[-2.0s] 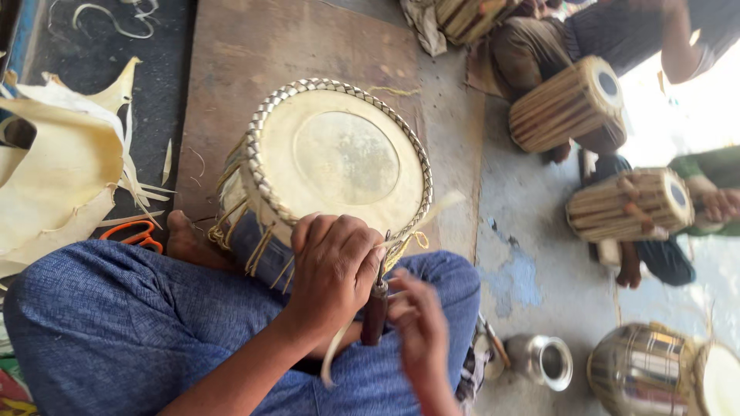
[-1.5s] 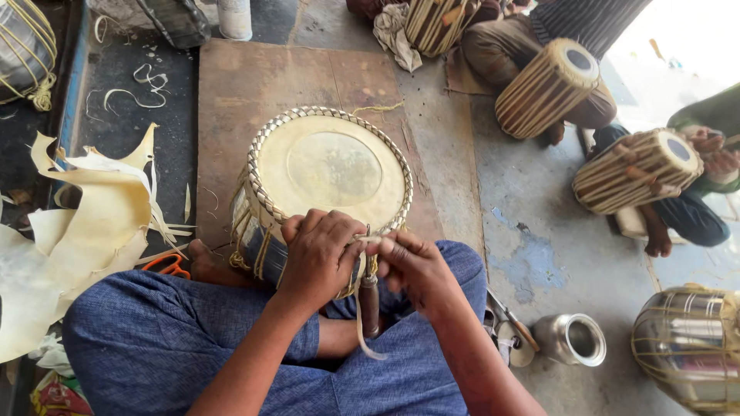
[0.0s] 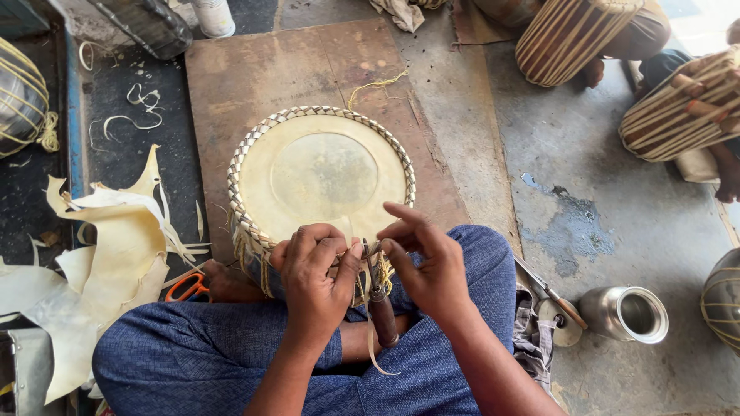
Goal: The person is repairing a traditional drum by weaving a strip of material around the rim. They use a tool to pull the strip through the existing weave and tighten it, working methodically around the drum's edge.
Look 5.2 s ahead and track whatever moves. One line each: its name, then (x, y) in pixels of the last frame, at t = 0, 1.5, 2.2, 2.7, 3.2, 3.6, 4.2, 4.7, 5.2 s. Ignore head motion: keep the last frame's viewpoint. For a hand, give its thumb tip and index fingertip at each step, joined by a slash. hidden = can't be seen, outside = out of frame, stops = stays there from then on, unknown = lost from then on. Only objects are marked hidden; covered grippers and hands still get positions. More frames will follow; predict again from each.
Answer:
metal drum with cream skin and braided rim: (321, 191) (320, 190) (310, 174) (327, 185) (320, 186) stops
wooden-handled awl: (380, 307) (378, 319) (378, 326) (354, 309) (371, 318) stops
thin cream hide strip: (369, 314) (368, 318) (402, 267) (402, 267) (371, 250) (374, 266) (373, 260) (373, 266) (383, 311)
left hand: (362, 245)/(351, 249) (368, 255)/(364, 240) (338, 171)/(334, 165) (367, 256)/(348, 219) (362, 264)/(364, 242) (359, 259)/(362, 245) (357, 260)/(365, 243) (355, 263)/(360, 232) (354, 266)/(347, 225)
right hand: (385, 245)/(387, 210) (380, 296)/(375, 284) (404, 358)/(395, 336) (366, 340)/(352, 319) (370, 270)/(371, 270) (386, 292)/(397, 285) (377, 274)/(382, 266) (372, 276)/(390, 279) (388, 328)/(388, 316)

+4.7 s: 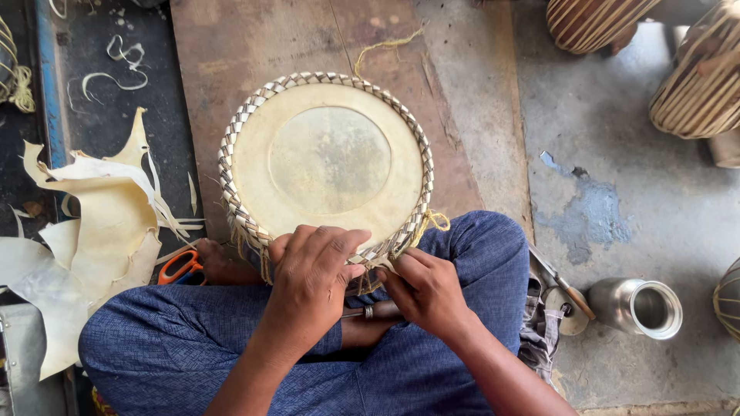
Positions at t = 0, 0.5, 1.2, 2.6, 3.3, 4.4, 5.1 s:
metal drum with cream skin and braided rim: (325, 171) (325, 171) (320, 166) (306, 178) (300, 174) (280, 177) (301, 167)
wooden-handled awl: (376, 311) (375, 313) (642, 335) (468, 193) (334, 184) (273, 168) (288, 177)
thin cream hide strip: (382, 263) (374, 302) stops
left hand: (362, 265)/(369, 232) (361, 270)/(354, 226) (330, 245)/(332, 227) (305, 279)/(312, 255) (318, 265)/(317, 266) (299, 233)/(297, 213) (297, 233)/(298, 215)
right hand: (380, 273)/(400, 276) (394, 320)/(395, 308) (633, 352)/(646, 316) (497, 141)/(485, 144) (379, 160)/(368, 154) (290, 115)/(281, 132) (277, 143)/(274, 155)

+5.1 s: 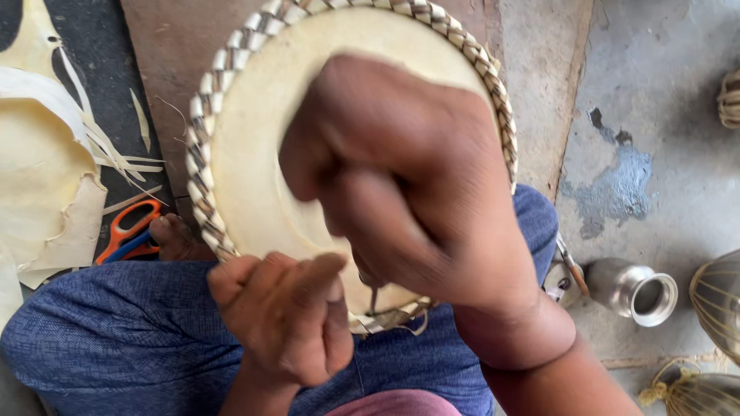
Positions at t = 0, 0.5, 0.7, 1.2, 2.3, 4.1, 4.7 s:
metal drum with cream skin and braided rim: (347, 162) (354, 179) (361, 196) (376, 205) (373, 195) stops
wooden-handled awl: (372, 272) outside outside (404, 358) (478, 325) stops
thin cream hide strip: (405, 329) (405, 329) (405, 329) (405, 329) (405, 329) (339, 251) (348, 291)
left hand: (333, 280)/(336, 248) (324, 280)/(330, 255) (351, 313)/(350, 267) (380, 336)/(351, 270) (359, 308)/(347, 271) (329, 264)/(337, 264) (368, 310)/(371, 271)
right hand: (355, 190)/(347, 220) (512, 236)/(460, 283) (582, 194)/(544, 248) (357, 185)/(353, 144) (418, 263)/(423, 261) (345, 330)/(337, 324) (383, 363)/(386, 350)

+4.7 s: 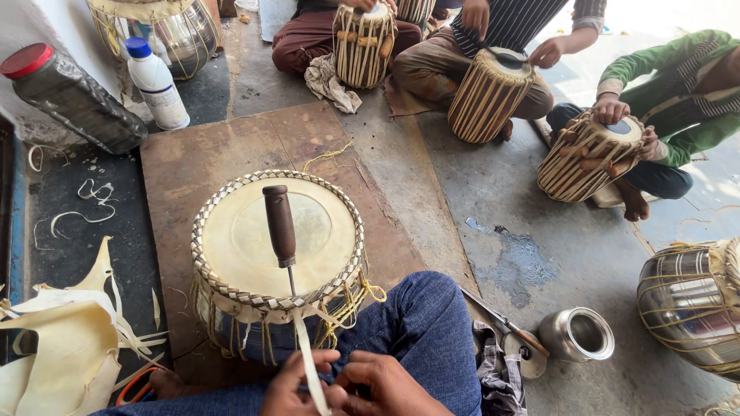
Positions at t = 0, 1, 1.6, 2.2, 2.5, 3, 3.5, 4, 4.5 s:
wooden-handled awl: (281, 233) (281, 233) (281, 233) (281, 233) (281, 233) (281, 233) (288, 255) (297, 267) (293, 265)
thin cream hide strip: (309, 364) (320, 364) (278, 376) (293, 372) (300, 376) (301, 369) (308, 362) (323, 361) (323, 361)
left hand: (335, 389)/(332, 357) (336, 389)/(338, 378) (284, 351)/(286, 344) (287, 349)/(289, 342) (289, 349)/(290, 344) (293, 344)/(291, 340) (302, 339)/(296, 333) (305, 344)/(311, 314) (318, 342)/(324, 320)
right hand: (339, 402)/(341, 394) (347, 377)/(345, 365) outside/(270, 399) (326, 385)/(312, 352) (312, 346)/(307, 330) (318, 334)/(324, 324) (263, 201)/(268, 181) (283, 211)/(275, 201) (284, 222)/(274, 207)

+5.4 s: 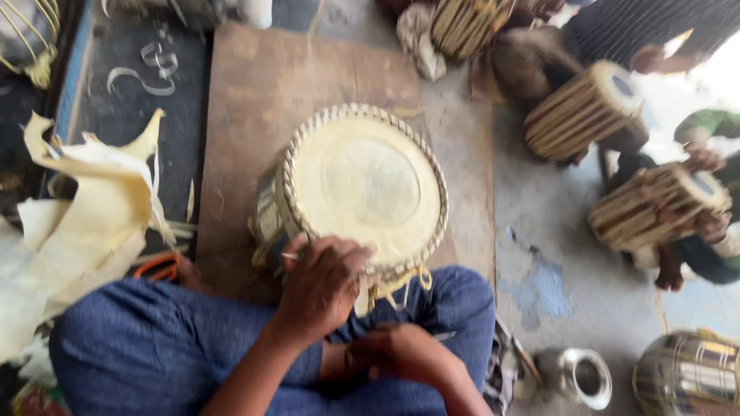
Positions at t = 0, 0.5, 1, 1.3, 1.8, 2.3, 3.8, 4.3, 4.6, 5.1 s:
metal drum with cream skin and braided rim: (356, 196) (375, 196) (374, 196) (368, 194) (373, 196) (367, 193) (359, 177) (341, 153) (333, 174) (320, 182)
wooden-handled awl: (376, 352) (388, 344) (388, 344) (388, 344) (386, 343) (559, 347) (533, 283) (439, 236) (397, 218) (374, 217)
thin cream hide strip: (363, 298) (363, 289) (398, 240) (403, 219) (376, 215) (350, 211) (351, 192) (358, 213) (360, 227) (359, 225)
left hand: (366, 280)/(371, 251) (359, 279)/(361, 256) (367, 285)/(363, 261) (368, 279)/(363, 263) (369, 276)/(365, 255) (333, 290)/(329, 262) (378, 243)/(360, 238) (362, 275)/(355, 264) (365, 282)/(358, 272) (355, 270)/(354, 254)
right hand: (370, 376)/(349, 349) (374, 260)/(377, 249) (411, 261)/(389, 231) (370, 253)/(373, 245) (394, 327)/(404, 318) (539, 366)/(560, 331) (551, 234)/(541, 232) (482, 197)/(469, 207) (434, 186)/(421, 193) (413, 163)/(401, 168)

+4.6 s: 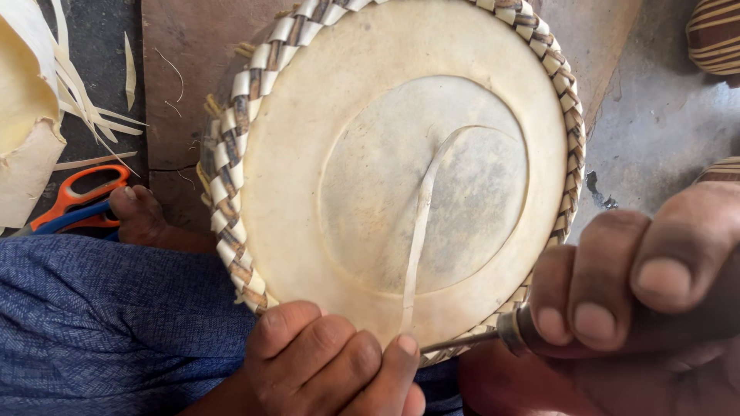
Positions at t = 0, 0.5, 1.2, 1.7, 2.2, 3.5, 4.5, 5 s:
metal drum with cream skin and braided rim: (395, 176) (375, 175) (372, 178) (382, 186) (430, 189) (487, 201) (554, 163) (481, 154)
wooden-handled awl: (555, 329) (456, 341) hidden hidden hidden outside (511, 147) hidden
thin cream hide strip: (420, 225) (414, 210) (416, 212) (401, 277) hidden hidden hidden (477, 192)
left hand: (419, 381)/(405, 339) (396, 321)/(402, 303) (395, 332)/(398, 296) (373, 329)/(385, 289) (383, 310)/(392, 289) (397, 300)/(411, 284) (498, 177)/(488, 171) (413, 258)/(417, 233)
right hand: (705, 263)/(652, 279) (673, 176)/(630, 191) (627, 160)/(591, 204) (574, 151)/(551, 259) (530, 132)/(485, 188) (687, 114)/(625, 156) outside outside

